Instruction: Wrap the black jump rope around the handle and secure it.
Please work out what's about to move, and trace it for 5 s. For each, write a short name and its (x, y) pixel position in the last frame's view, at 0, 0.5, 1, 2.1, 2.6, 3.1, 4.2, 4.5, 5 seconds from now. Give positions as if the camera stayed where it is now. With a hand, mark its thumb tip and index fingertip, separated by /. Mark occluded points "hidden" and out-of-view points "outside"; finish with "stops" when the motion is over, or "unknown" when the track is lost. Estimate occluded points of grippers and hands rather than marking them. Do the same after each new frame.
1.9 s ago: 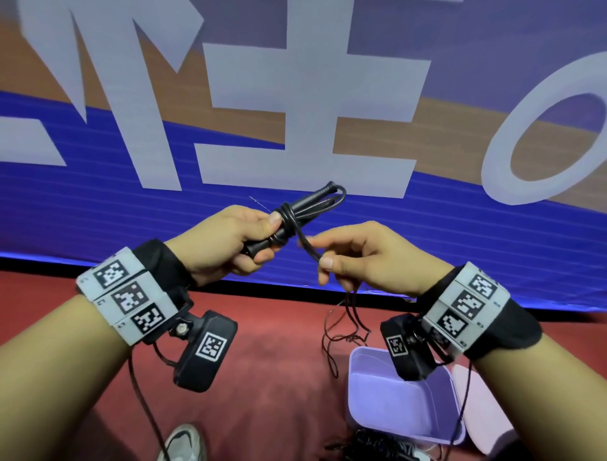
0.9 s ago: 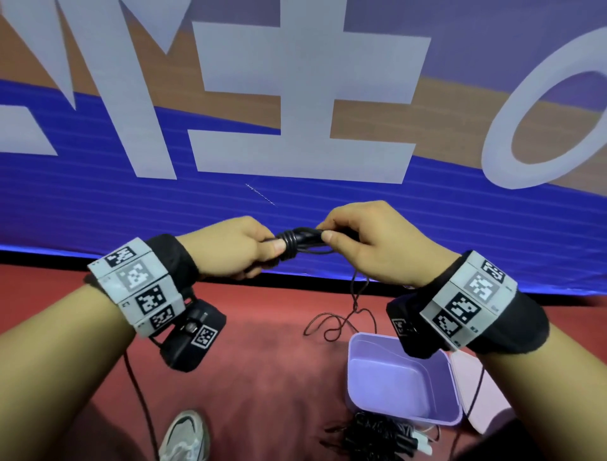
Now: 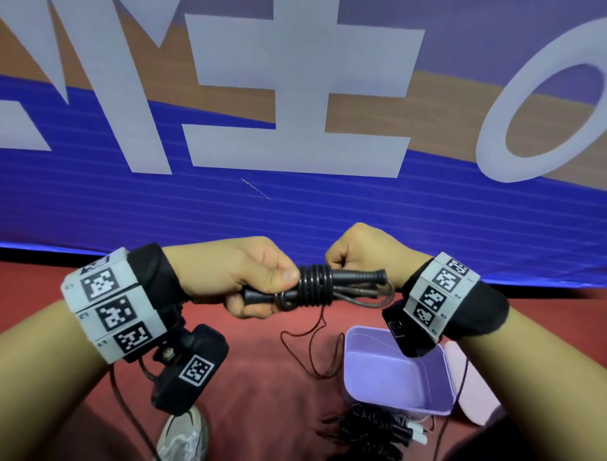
black jump rope: (316, 285) (292, 242) (303, 220) (285, 198) (313, 246) (309, 262) (319, 302) (312, 298) (295, 196)
left hand: (309, 285)/(280, 304) (281, 243)/(265, 266) (291, 217)/(282, 247) (270, 194)/(266, 227) (295, 247)/(280, 278) (299, 262)/(277, 284) (309, 300)/(284, 320) (299, 291)/(276, 308) (284, 197)/(280, 230)
right hand: (323, 277)/(350, 277) (319, 235)/(320, 247) (311, 259)/(312, 262) (327, 212)/(324, 214) (318, 267)/(348, 270) (314, 238)/(324, 243) (321, 292)/(340, 287) (307, 269)/(317, 274) (310, 224)/(310, 219)

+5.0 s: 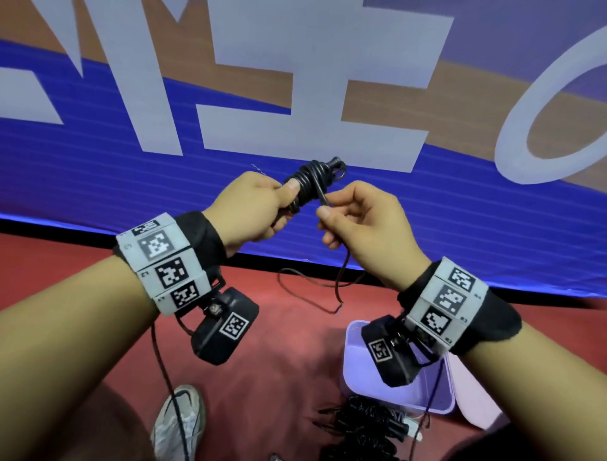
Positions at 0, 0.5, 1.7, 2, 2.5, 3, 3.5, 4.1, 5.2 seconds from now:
black jump rope: (310, 182) (337, 216) (311, 176) (327, 197) (313, 288) (312, 199) (327, 241) (308, 272) (319, 179)
left hand: (298, 182)/(292, 216) (324, 217)/(299, 244) (297, 176)/(291, 209) (313, 193)/(293, 226) (305, 285)/(283, 298) (298, 201)/(296, 225) (305, 237)/(288, 257) (295, 262)/(276, 281) (300, 190)/(303, 217)
right hand: (323, 211)/(324, 206) (315, 247)/(320, 253) (315, 222)/(316, 217) (311, 231)/(310, 254) (311, 251)/(320, 251) (318, 228)/(317, 224) (305, 267)/(305, 282) (322, 245)/(323, 244) (323, 201)/(307, 194)

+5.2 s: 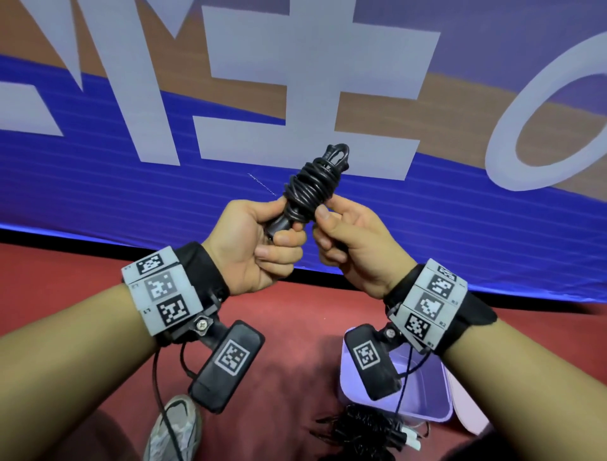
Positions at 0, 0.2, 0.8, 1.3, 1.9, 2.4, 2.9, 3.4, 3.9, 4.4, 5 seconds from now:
black jump rope: (310, 188) (319, 197) (305, 224) (296, 216) (291, 222) (290, 230) (299, 224) (302, 230) (306, 242) stops
left hand: (292, 200)/(294, 225) (300, 211)/(302, 237) (312, 236)/(303, 207) (292, 231)/(294, 194) (294, 231)/(283, 200) (290, 253)/(292, 208) (297, 240)/(299, 205) (310, 221)/(304, 219) (296, 245)/(302, 235) (296, 239)/(286, 234) (290, 246)/(300, 250)
right hand: (314, 210)/(298, 203) (315, 219)/(305, 232) (301, 255)/(310, 231) (323, 227)/(321, 227) (319, 223)/(312, 218) (299, 248)/(301, 219) (305, 231)/(294, 216) (293, 242)/(297, 221) (291, 252)/(308, 236) (292, 247)/(310, 230) (309, 243)/(320, 235)

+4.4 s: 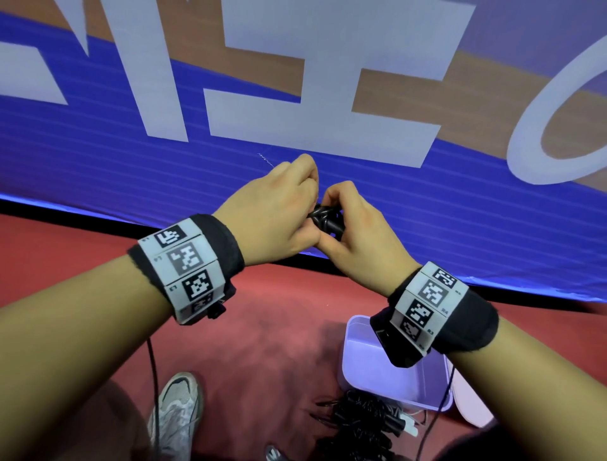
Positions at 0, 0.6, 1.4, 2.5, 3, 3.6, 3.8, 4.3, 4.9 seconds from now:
black jump rope: (325, 219) (326, 223) (327, 220) (312, 208) (308, 213) (343, 173) (354, 162) (328, 183) (371, 167)
left hand: (311, 222)/(301, 216) (305, 229)/(315, 233) (313, 205)/(305, 212) (267, 203)/(279, 199) (261, 207)/(280, 205) (235, 195)/(246, 200) (249, 210)/(260, 213) (324, 227)/(313, 239) (329, 216)/(317, 235)
right hand: (307, 230)/(326, 212) (325, 226)/(337, 219) (333, 218)/(341, 209) (328, 241)/(324, 203) (316, 239)/(325, 204) (346, 215)/(355, 200) (343, 201)/(362, 199) (321, 211)/(327, 204) (374, 209)/(380, 187)

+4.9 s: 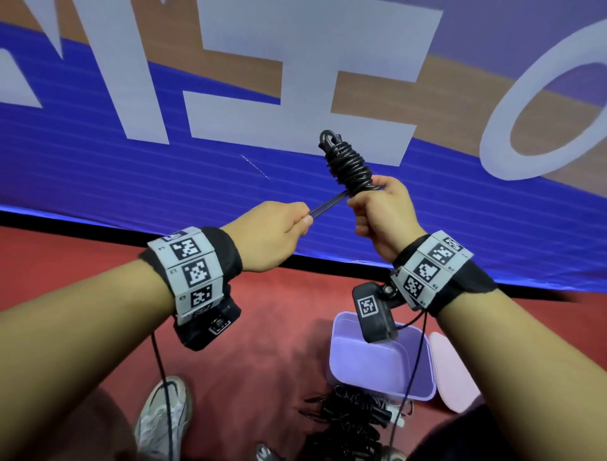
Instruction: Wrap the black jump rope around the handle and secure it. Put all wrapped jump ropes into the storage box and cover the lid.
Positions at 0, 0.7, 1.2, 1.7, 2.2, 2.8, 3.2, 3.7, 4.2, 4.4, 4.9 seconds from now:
black jump rope: (348, 166) (328, 232) (380, 284) (419, 381) (410, 384) (421, 382) (422, 355) (395, 351) (383, 352) (381, 354) (370, 350)
black jump rope: (355, 399) (355, 399) (355, 399) (355, 399) (362, 404) (356, 399) (368, 344) (366, 356) (357, 339) (352, 342) (349, 340)
left hand: (308, 215)/(297, 234) (325, 225)/(322, 241) (371, 280)/(365, 271) (365, 375)/(361, 367) (366, 399)/(345, 396) (363, 402)/(345, 383) (375, 337)/(365, 324) (379, 348)/(371, 335) (357, 365)/(353, 361) (349, 366)/(355, 351) (346, 369)/(341, 366)
right hand: (353, 207)/(359, 185) (330, 242)/(339, 218) (364, 293)/(376, 259) (408, 382)/(413, 368) (397, 388)/(407, 379) (411, 386)/(417, 376) (409, 353)/(422, 347) (384, 358)/(393, 358) (377, 354)/(383, 361) (375, 363)/(380, 368) (376, 365)/(374, 363)

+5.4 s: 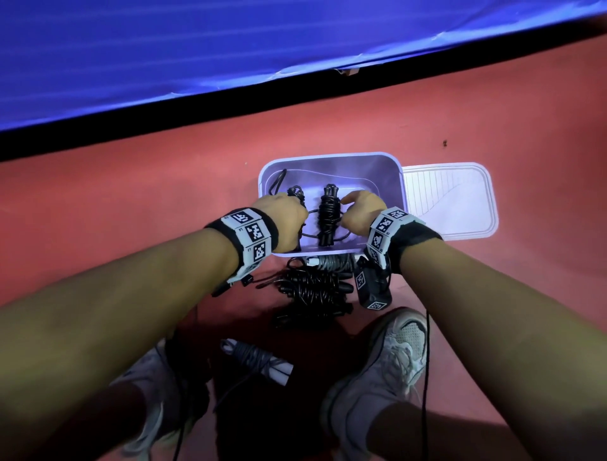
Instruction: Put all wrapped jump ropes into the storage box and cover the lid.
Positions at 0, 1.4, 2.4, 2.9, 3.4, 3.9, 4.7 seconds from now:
black jump rope: (297, 202) (291, 222) stops
gray jump rope with white handles: (256, 360) (258, 336) (323, 208) (315, 221) (318, 215) stops
black jump rope: (311, 289) (308, 285) (348, 199) (350, 199) (356, 212) (362, 215) (362, 215)
black jump rope: (312, 313) (312, 313) (312, 313) (312, 313) (312, 313) (312, 313) (307, 330)
left hand: (288, 230)/(292, 227) (248, 353)/(253, 331) (332, 188)/(307, 192) (322, 218)/(323, 207) (305, 206)/(315, 203) (291, 322)/(286, 310) (287, 348)/(282, 316)
right hand: (345, 216)/(342, 202) (323, 303)/(316, 280) (355, 205)/(369, 207) (358, 220)/(357, 217) (365, 218)/(359, 214) (327, 306)/(326, 294) (348, 283)/(348, 258)

